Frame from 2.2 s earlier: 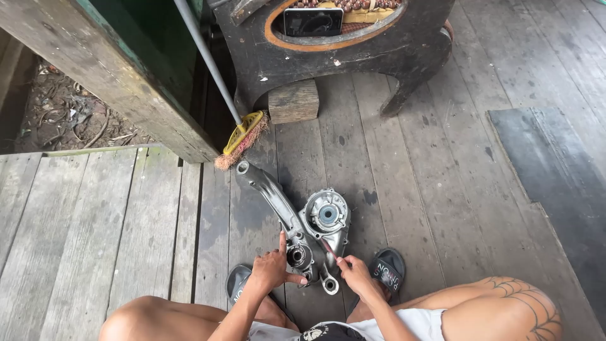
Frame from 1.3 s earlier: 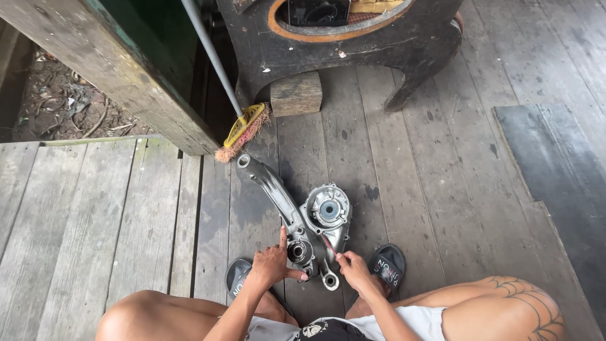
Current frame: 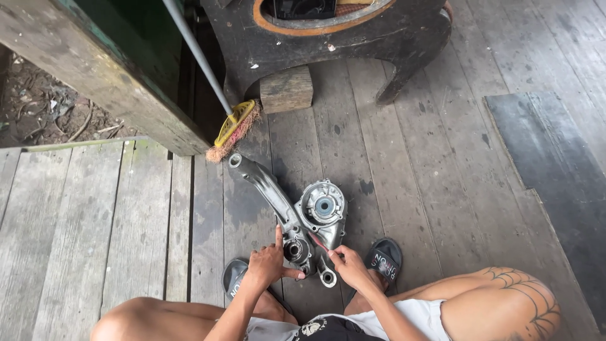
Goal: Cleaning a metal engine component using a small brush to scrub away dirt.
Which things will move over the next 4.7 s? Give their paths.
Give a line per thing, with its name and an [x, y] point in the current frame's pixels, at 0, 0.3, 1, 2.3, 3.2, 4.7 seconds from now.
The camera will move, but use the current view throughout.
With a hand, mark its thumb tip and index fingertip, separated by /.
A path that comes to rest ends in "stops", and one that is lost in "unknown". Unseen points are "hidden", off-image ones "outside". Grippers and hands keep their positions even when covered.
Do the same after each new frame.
left hand: [304, 279]/[273, 227] [304, 280]/[273, 227] [304, 280]/[273, 228] [303, 281]/[273, 228] [303, 282]/[273, 229] [332, 48]/[326, 40]
right hand: [332, 254]/[331, 258] [330, 255]/[329, 259] [330, 255]/[328, 262] [338, 252]/[342, 257] [334, 258]/[333, 264] [343, 247]/[346, 252]

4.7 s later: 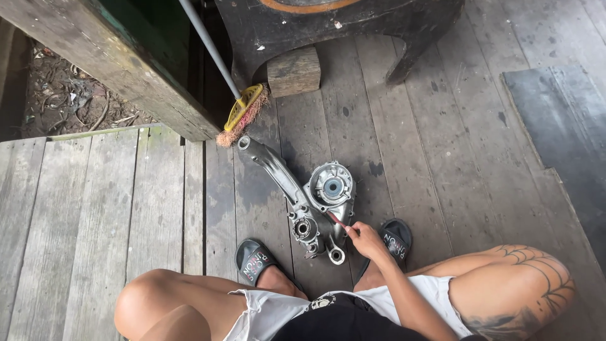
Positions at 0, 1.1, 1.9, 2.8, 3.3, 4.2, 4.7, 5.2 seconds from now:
small red-handled brush: [339, 223] [336, 231] [340, 229] [332, 237] [333, 235] stops
left hand: [330, 22]/[324, 13] outside [313, 241]/[288, 219] [317, 261]/[283, 218] stops
right hand: [348, 229]/[351, 233] [347, 238]/[348, 244] [349, 236]/[350, 246] [344, 242]/[343, 254] [345, 240]/[346, 253] stops

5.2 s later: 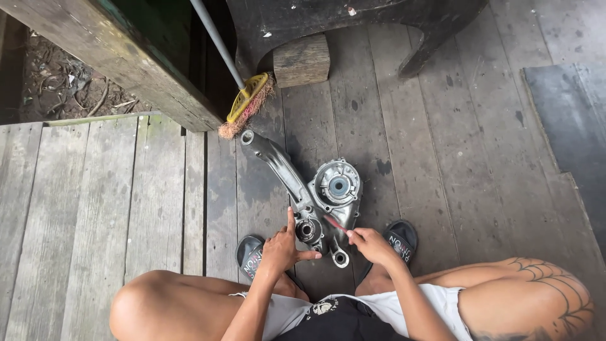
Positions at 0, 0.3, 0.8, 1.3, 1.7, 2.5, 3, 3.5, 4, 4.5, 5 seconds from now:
small red-handled brush: [338, 226] [338, 229] [338, 229] [339, 227] [344, 223] [336, 223] [320, 218] [309, 215] [337, 222] [331, 210] [333, 210]
right hand: [351, 233]/[352, 245] [353, 232]/[353, 247] [352, 233]/[353, 248] [351, 234]/[353, 247] [355, 229]/[358, 242] [346, 228]/[348, 241] [330, 222]/[337, 227] [317, 219]/[328, 229] [347, 230]/[350, 243] [340, 213]/[350, 220] [341, 216]/[351, 223]

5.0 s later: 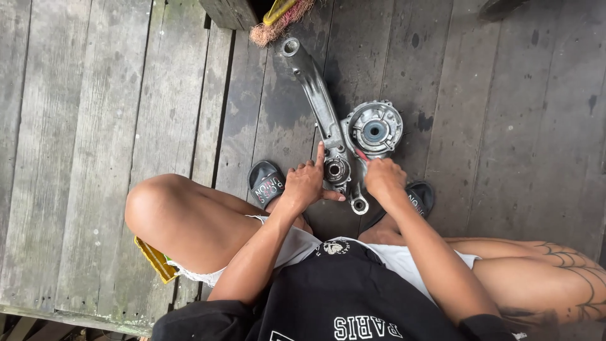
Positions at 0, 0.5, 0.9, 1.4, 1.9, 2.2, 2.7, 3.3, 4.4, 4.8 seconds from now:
small red-handled brush: [362, 155] [352, 147] [354, 149] [363, 156] [370, 148] [358, 154] [353, 143] [349, 122] [367, 126] [365, 119]
right hand: [370, 164]/[376, 173] [360, 153]/[367, 161] [360, 155]/[369, 163] [373, 161]/[381, 170] [384, 155]/[385, 151] [372, 165]/[363, 157] [364, 161]/[356, 151] [358, 133]/[351, 127] [381, 136]/[371, 132] [376, 123]/[369, 122]

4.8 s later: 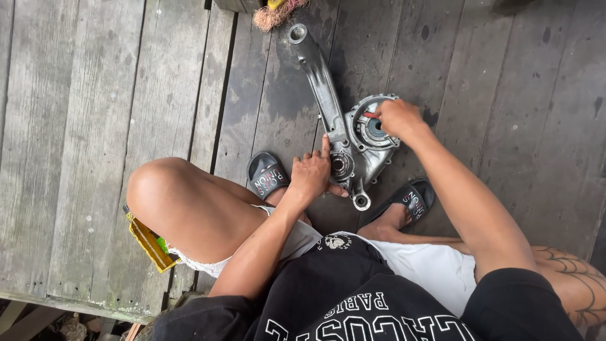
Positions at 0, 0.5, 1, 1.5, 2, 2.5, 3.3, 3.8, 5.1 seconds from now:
small red-handled brush: [371, 116] [379, 146] [388, 115] [378, 143] [367, 160] [368, 168] [364, 167] [363, 167] [368, 167]
right hand: [382, 120]/[375, 118] [386, 138]/[387, 138] [402, 121]/[394, 121] [393, 142]/[390, 143] [377, 168]/[375, 174] [380, 179]/[372, 186] [376, 175]/[370, 186] [377, 175]/[373, 188] [381, 176]/[375, 187]

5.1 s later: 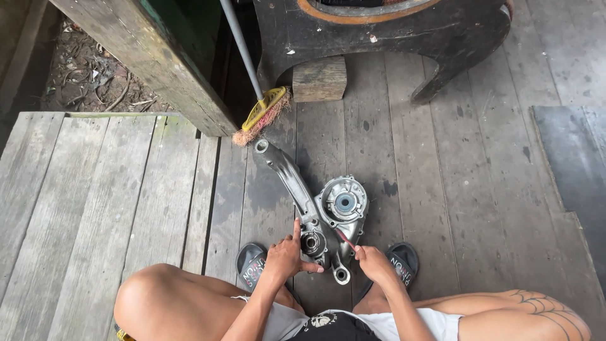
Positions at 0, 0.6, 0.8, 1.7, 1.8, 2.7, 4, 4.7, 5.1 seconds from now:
small red-handled brush: [347, 242] [343, 243] [340, 242] [339, 248] [332, 238] [341, 270] [332, 269] [350, 265] [327, 255]
left hand: [320, 274]/[292, 219] [322, 274]/[293, 220] [321, 274]/[294, 219] [315, 281]/[296, 234] [318, 282]/[299, 236] [290, 261]/[279, 221] [275, 244]/[256, 207] stops
right hand: [360, 248]/[359, 260] [356, 250]/[355, 264] [353, 250]/[353, 263] [351, 260]/[353, 275] [343, 248]/[344, 262] [356, 280]/[360, 292] [349, 265]/[351, 261] [364, 259]/[371, 258] [328, 255]/[321, 246]

